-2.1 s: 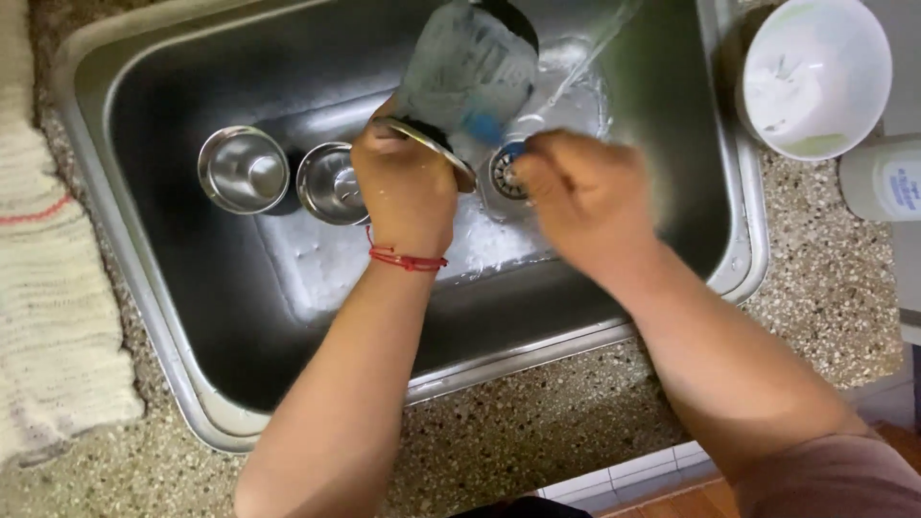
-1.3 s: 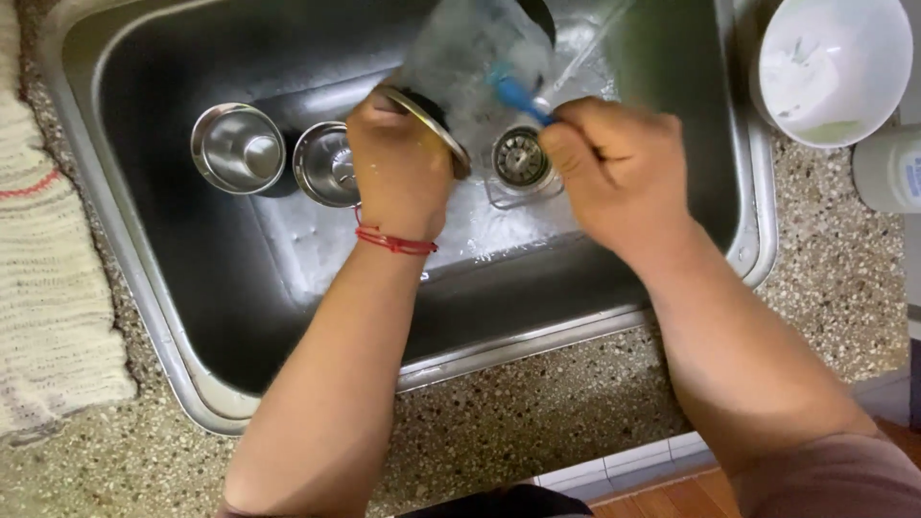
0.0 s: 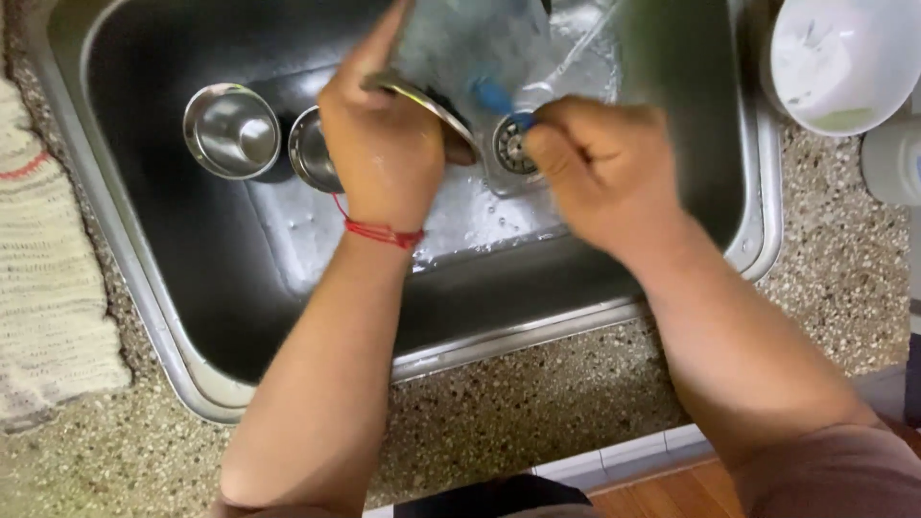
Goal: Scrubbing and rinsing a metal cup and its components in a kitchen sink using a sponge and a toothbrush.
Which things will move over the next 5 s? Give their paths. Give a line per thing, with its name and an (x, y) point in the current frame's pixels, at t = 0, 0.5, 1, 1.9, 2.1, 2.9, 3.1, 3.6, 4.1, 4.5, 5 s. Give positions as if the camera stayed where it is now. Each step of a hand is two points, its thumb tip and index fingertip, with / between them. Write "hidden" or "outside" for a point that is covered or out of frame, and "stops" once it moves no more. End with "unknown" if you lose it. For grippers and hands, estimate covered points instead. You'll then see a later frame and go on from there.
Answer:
blue and yellow toothbrush: (524, 121) (520, 126) (518, 120) (524, 121) (527, 123) (560, 77) (558, 84) (526, 117) (520, 119) (545, 91) (520, 126)
left hand: (398, 111)/outside (398, 117)/outside (402, 124)/outside (405, 68)/outside (412, 62)/outside (418, 68)/outside (418, 66)/outside (432, 67)/outside (433, 69)/outside (437, 67)/outside (457, 69)/(441, 17)
right hand: (529, 131)/(549, 172) (524, 134)/(529, 154) (524, 124)/(532, 153) (534, 127)/(551, 179) (538, 130)/(554, 182) (568, 83)/(569, 135) (561, 93)/(559, 120) (538, 129)/(552, 181) (544, 133)/(540, 178) (556, 104)/(550, 152) (528, 144)/(541, 186)

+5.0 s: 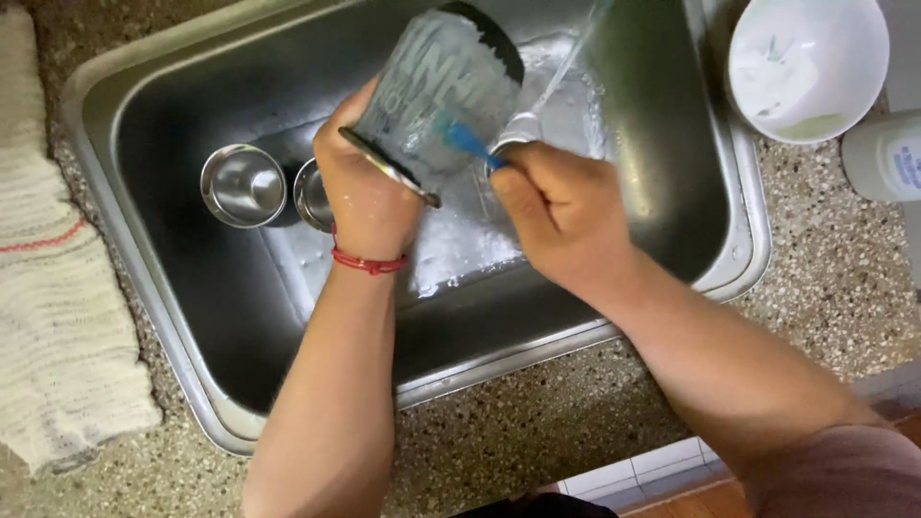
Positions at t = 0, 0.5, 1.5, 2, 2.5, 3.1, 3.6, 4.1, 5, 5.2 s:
black metal cup with white lettering: (439, 101) (439, 102) (448, 101) (426, 98) (428, 100) (430, 117) (429, 122) (432, 121) (438, 129) (440, 130)
blue and yellow toothbrush: (492, 160) (492, 160) (518, 126) (500, 145) (516, 125) (524, 124) (498, 150) (475, 182) (511, 127) (513, 122)
left hand: (433, 113)/(415, 68) (449, 118)/(444, 96) (463, 120)/(456, 118) (431, 115)/(424, 126) (431, 118)/(384, 53) (412, 114)/(378, 49) (386, 112)/(366, 58) (384, 113)/(374, 61) (413, 120)/(391, 70) (411, 115)/(389, 69)
right hand: (498, 177)/(520, 211) (497, 159)/(497, 198) (516, 140)/(527, 183) (504, 161)/(514, 196) (535, 144)/(531, 187) (530, 137)/(544, 185) (504, 164)/(526, 212) (480, 192)/(506, 225) (512, 134)/(526, 176) (518, 130)/(532, 171)

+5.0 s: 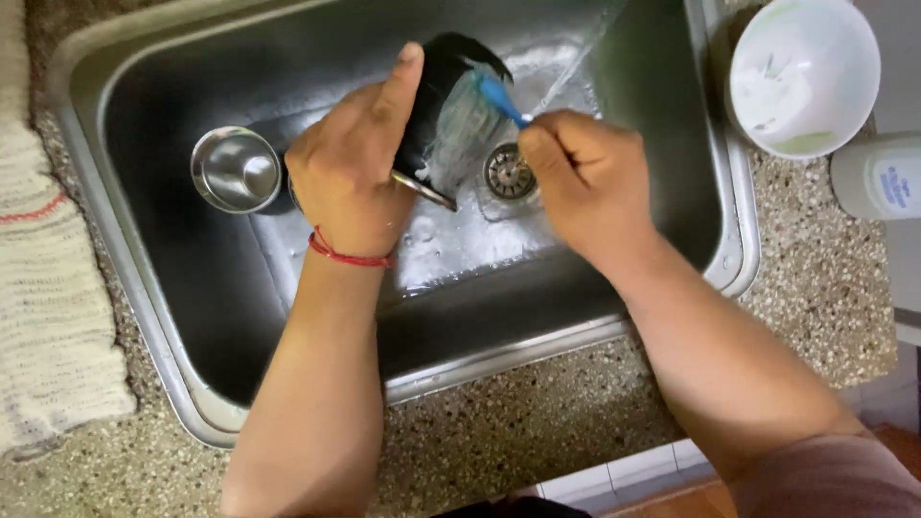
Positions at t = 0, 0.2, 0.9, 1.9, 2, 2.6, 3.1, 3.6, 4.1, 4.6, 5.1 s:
black metal cup with white lettering: (449, 118) (450, 120) (431, 107) (448, 110) (448, 114) (460, 108) (442, 87) (474, 115) (513, 130) (503, 125) (543, 116)
blue and yellow toothbrush: (521, 122) (524, 118) (516, 132) (473, 176) (503, 138) (501, 143) (657, 67) (641, 95) (590, 152) (610, 82) (618, 78)
left hand: (424, 107)/(407, 53) (421, 103)/(405, 52) (365, 115)/(380, 43) (394, 119)/(400, 43) (400, 156)/(401, 49) (408, 128)/(424, 48) (426, 119)/(437, 56) (435, 124)/(439, 71) (452, 156)/(491, 69) (439, 118)/(437, 71) (493, 106)/(488, 69)
right hand: (523, 129)/(532, 174) (529, 125)/(538, 169) (518, 141)/(525, 170) (495, 168)/(522, 212) (506, 147)/(529, 198) (503, 154)/(515, 181) (669, 96)/(628, 98) (682, 26)/(661, 65) (608, 48)/(583, 73) (571, 85)/(571, 93) (585, 75)/(567, 66)

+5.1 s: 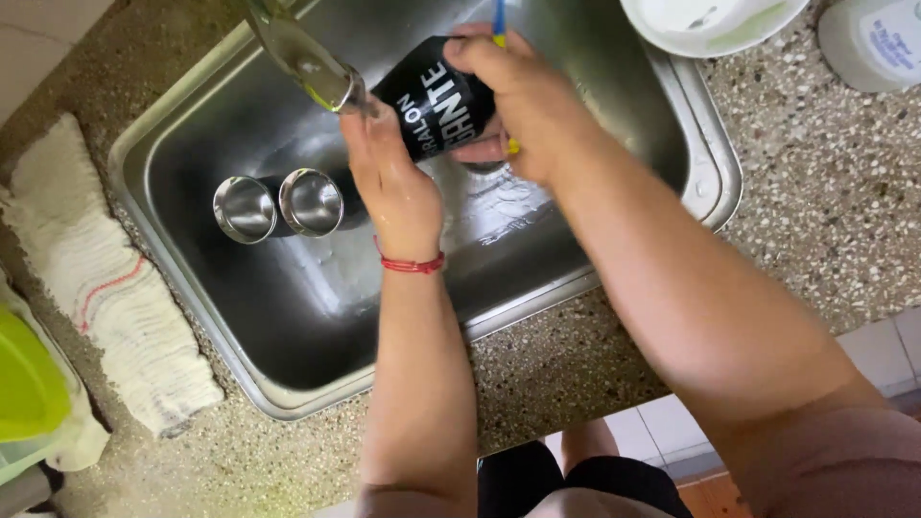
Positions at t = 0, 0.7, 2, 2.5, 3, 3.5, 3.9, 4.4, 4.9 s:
black metal cup with white lettering: (435, 101) (398, 120) (403, 111) (411, 98) stops
blue and yellow toothbrush: (499, 36) (494, 88) (487, 91) (492, 66) stops
left hand: (371, 113)/(372, 76) (413, 94)/(285, 116) (412, 101)/(369, 70) (404, 147)/(369, 52) (402, 147)/(362, 48) (402, 150)/(362, 50) stops
right hand: (452, 51)/(453, 41) (464, 72)/(428, 75) (453, 64)/(429, 92) (444, 29)/(430, 69) (446, 35)/(438, 73) (442, 34)/(441, 66) (449, 40)/(446, 64) (450, 35)/(438, 75) (450, 37)/(442, 80)

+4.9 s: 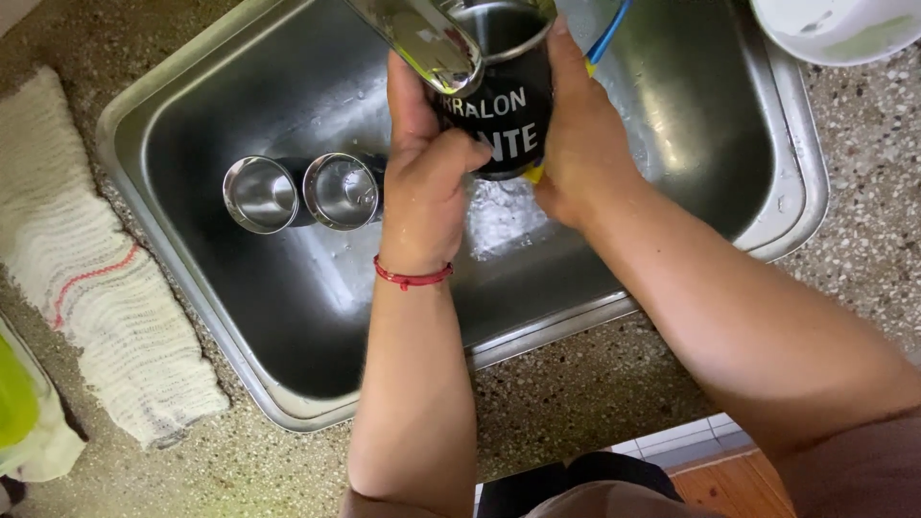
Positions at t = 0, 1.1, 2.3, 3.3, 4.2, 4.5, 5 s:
black metal cup with white lettering: (491, 89) (479, 97) (474, 123) (461, 115) (429, 109) (421, 107) (443, 124)
blue and yellow toothbrush: (593, 58) (577, 47) (553, 54) hidden (513, 121) (512, 131) (502, 136)
left hand: (476, 151)/(445, 27) (535, 158)/(443, 32) (503, 140)/(457, 49) (447, 86)/(437, 41) (429, 81)/(419, 51) (420, 76)/(417, 52) (415, 65)/(409, 107)
right hand: (557, 19)/(518, 66) (510, 135)/(530, 24) (517, 39)/(510, 102) unknown

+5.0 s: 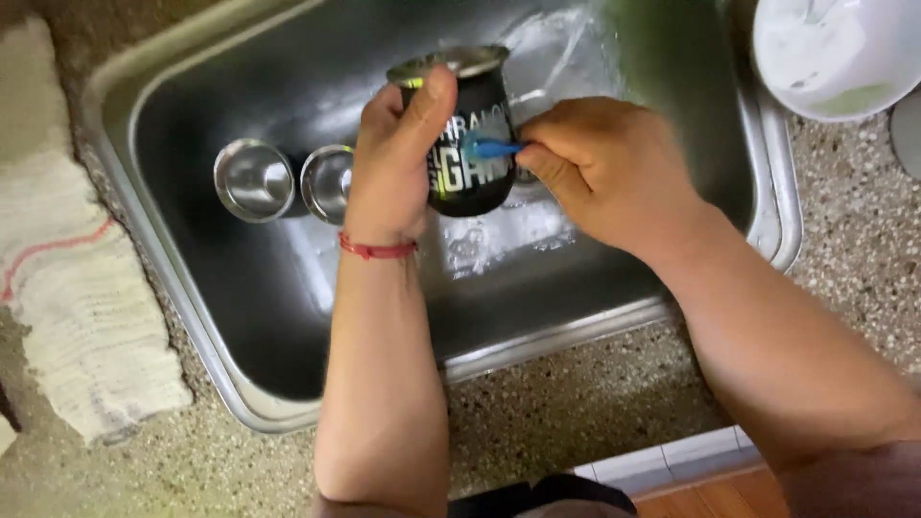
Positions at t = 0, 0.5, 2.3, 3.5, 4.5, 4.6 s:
black metal cup with white lettering: (458, 129) (459, 136) (476, 99) (522, 91) (520, 83) (520, 83)
blue and yellow toothbrush: (515, 148) (509, 157) hidden (589, 76) (596, 92) (596, 91)
left hand: (441, 68)/(424, 110) (428, 72)/(437, 107) (463, 51)/(466, 36) (504, 114)/(499, 42) (502, 150)/(469, 18) (503, 148)/(473, 20)
right hand: (521, 140)/(545, 162) (532, 123)/(540, 161) (566, 36)/(614, 88) (560, 65)/(518, 73) (568, 81)/(524, 69) (569, 81)/(525, 62)

